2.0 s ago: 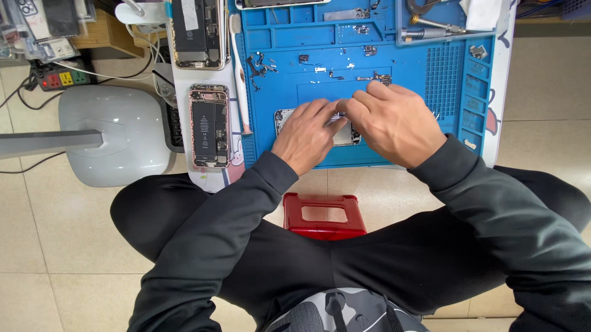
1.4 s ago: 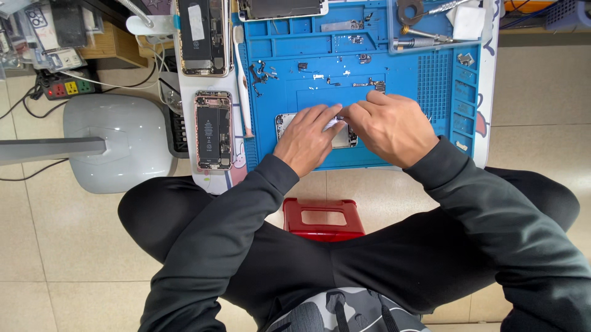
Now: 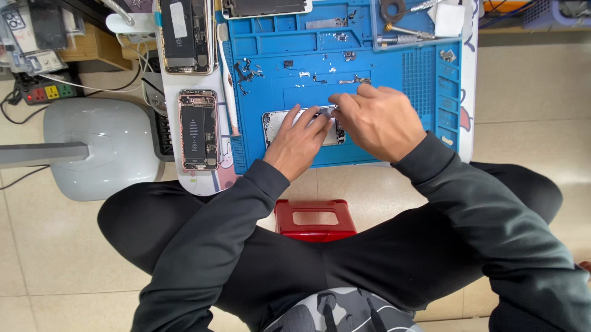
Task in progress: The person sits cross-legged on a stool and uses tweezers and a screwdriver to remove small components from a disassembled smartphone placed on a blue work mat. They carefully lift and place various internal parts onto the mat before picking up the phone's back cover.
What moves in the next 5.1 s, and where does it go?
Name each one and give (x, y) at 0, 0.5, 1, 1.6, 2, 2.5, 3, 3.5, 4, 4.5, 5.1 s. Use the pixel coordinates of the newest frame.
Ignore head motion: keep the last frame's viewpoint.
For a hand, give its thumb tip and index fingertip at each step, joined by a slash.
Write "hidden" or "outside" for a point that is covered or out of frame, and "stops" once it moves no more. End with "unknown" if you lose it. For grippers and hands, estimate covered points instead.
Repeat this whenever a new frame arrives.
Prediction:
silver precision screwdriver: (333, 111) (412, 42) (433, 17) (422, 27) stops
left hand: (316, 134)/(328, 125) (314, 136)/(328, 120) (316, 134)/(328, 121) (320, 134)/(321, 123) (315, 130)/(319, 122) (317, 126)/(320, 120) (317, 127)/(318, 123) (317, 127)/(317, 116) (308, 123)/(305, 119) (312, 116)/(310, 116) (315, 110)/(314, 110)
right hand: (338, 110)/(341, 103) (434, 25)/(424, 25) (442, 11)/(439, 9) (339, 112)/(341, 110) (336, 117)/(337, 117) (335, 113)/(338, 115) (332, 117)/(329, 107) (331, 111)/(330, 106) (333, 113)/(332, 108) (333, 114)/(334, 117) (338, 114)/(336, 102)

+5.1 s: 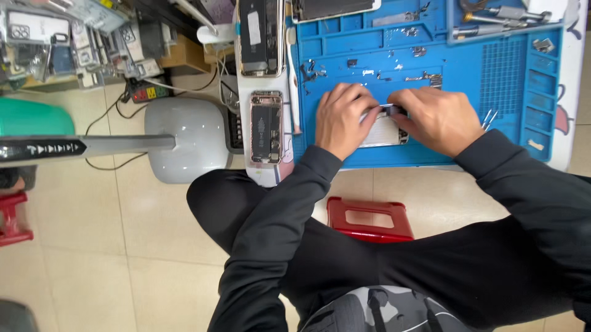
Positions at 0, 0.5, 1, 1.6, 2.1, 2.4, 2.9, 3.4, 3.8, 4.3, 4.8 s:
small silver metal bracket: (542, 44) (542, 44) (542, 44) hidden hidden hidden (376, 107) (377, 110) (378, 104) (379, 95) (378, 94)
left hand: (375, 109)/(374, 110) (380, 118)/(378, 115) (386, 115)/(384, 115) (385, 118)/(380, 90) (386, 116)/(367, 108) (383, 116)/(365, 113) (380, 118)/(360, 106) (378, 118)/(361, 101) (380, 116)/(360, 101) (382, 116)/(363, 109) (384, 116)/(369, 114)
right hand: (399, 114)/(398, 102) (393, 116)/(396, 107) (398, 117)/(398, 107) (531, 45)/(551, 53) (537, 44)/(556, 47) (452, 73)/(458, 72) (380, 106)/(376, 99) (380, 100)/(380, 97) (382, 97)/(384, 98) (389, 88)/(383, 89) (479, 94)/(484, 97)

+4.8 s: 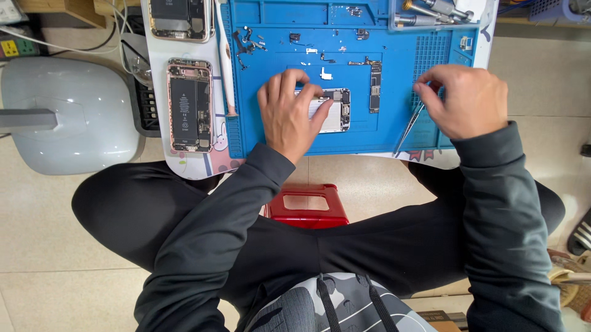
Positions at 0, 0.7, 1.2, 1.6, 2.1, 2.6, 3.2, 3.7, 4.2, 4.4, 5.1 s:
silver precision screwdriver: (443, 7) (443, 7) (455, 2) (404, 89) (372, 96) (367, 97) (355, 99) (349, 99) (341, 96) (342, 99) (345, 100)
left hand: (331, 99)/(317, 97) (332, 102)/(321, 99) (330, 101)/(320, 96) (330, 101)/(327, 97) (330, 104)/(332, 105) (329, 106)/(334, 105) (330, 108)/(333, 107) (331, 103)/(334, 104) (323, 104)/(316, 106) (322, 106)/(318, 103) (328, 102)/(323, 107)
right hand: (419, 83)/(421, 86) (469, 43)/(462, 38) (452, 7)/outside (388, 91)/(390, 81) (360, 98)/(358, 93) (355, 100)/(353, 94) (349, 99)/(355, 88) (342, 100)/(355, 90) (346, 90)/(343, 91) (353, 92)/(340, 86) (357, 94)/(347, 89)

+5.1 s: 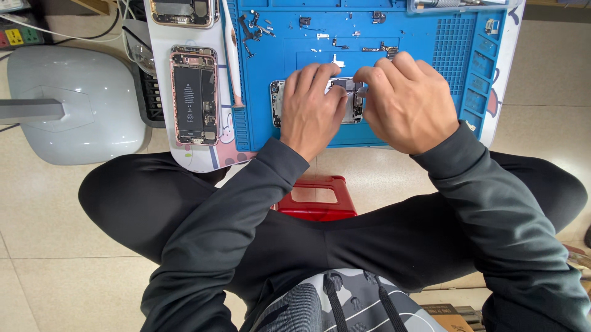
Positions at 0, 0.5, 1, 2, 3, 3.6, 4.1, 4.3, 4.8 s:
silver precision screwdriver: (362, 90) (363, 91) (369, 92) (458, 44) outside outside stops
left hand: (343, 92)/(336, 97) (348, 89)/(341, 93) (349, 89)/(343, 95) (389, 53)/(383, 56) (342, 85)/(339, 87) (362, 92)/(360, 98) (359, 94)/(357, 99) (356, 94)/(355, 98) (362, 86)/(358, 67)
right hand: (375, 84)/(364, 78) (360, 92)/(364, 82) (372, 87)/(367, 85) (442, 52)/(458, 33) outside (378, 83)/(375, 82) (369, 90)/(374, 87) (365, 86)/(370, 87) (373, 76)/(374, 79)

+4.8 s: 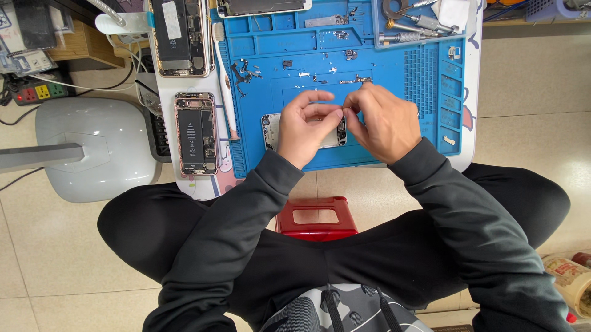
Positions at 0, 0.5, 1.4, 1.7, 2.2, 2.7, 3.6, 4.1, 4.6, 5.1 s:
left hand: (340, 114)/(335, 98) (344, 114)/(347, 103) (345, 115)/(347, 106) (345, 118)/(347, 109) (348, 120)/(349, 110) (334, 120)/(337, 115) (335, 122)/(334, 116) (340, 119)/(337, 98) (342, 121)/(346, 102) (317, 98)/(320, 94)
right hand: (348, 105)/(349, 108) (351, 103)/(351, 105) (352, 107)/(352, 108) (350, 107)/(353, 111) (354, 108)/(356, 112) (397, 74)/(401, 77) (391, 74)/(388, 75) (371, 91)/(368, 94) (352, 113)/(349, 114) (477, 47)/(480, 42)

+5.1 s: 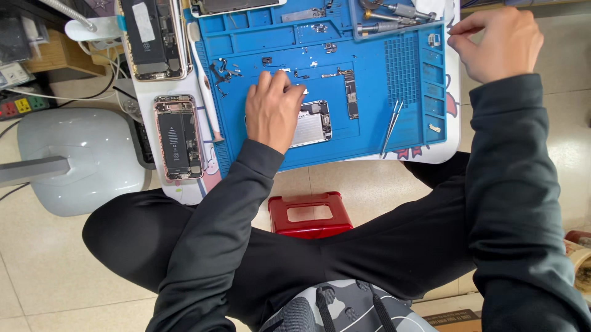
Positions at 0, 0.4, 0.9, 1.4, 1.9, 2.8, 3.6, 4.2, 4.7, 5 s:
silver precision screwdriver: (405, 11) (405, 11) (405, 11) (405, 11) (405, 11) (404, 10) outside (354, 86) (350, 85) (349, 87)
small silver metal bracket: (304, 90) (309, 91) (318, 91) (434, 38) (423, 39) stops
black phone loudspeaker module: (312, 109) (312, 109) (312, 109) (312, 109) (312, 109) (312, 109) (312, 109) (312, 107) (317, 111) (263, 119)
left hand: (298, 94)/(300, 90) (301, 93)/(296, 92) (316, 99)/(316, 93) (304, 118)/(302, 103) (292, 110)/(301, 111) (299, 115)/(298, 110) (300, 117)/(294, 109) (313, 122)/(298, 109) (318, 105)/(308, 107) (256, 105)/(255, 98)
right hand: (453, 33)/(456, 28) (459, 13)/(462, 14) (331, 98)/(324, 91) (441, 32)/(441, 36) outside (409, 11)/(414, 2) (423, 3)/outside (348, 91)/(351, 84) (344, 88)/(345, 83) (339, 94)/(342, 85)

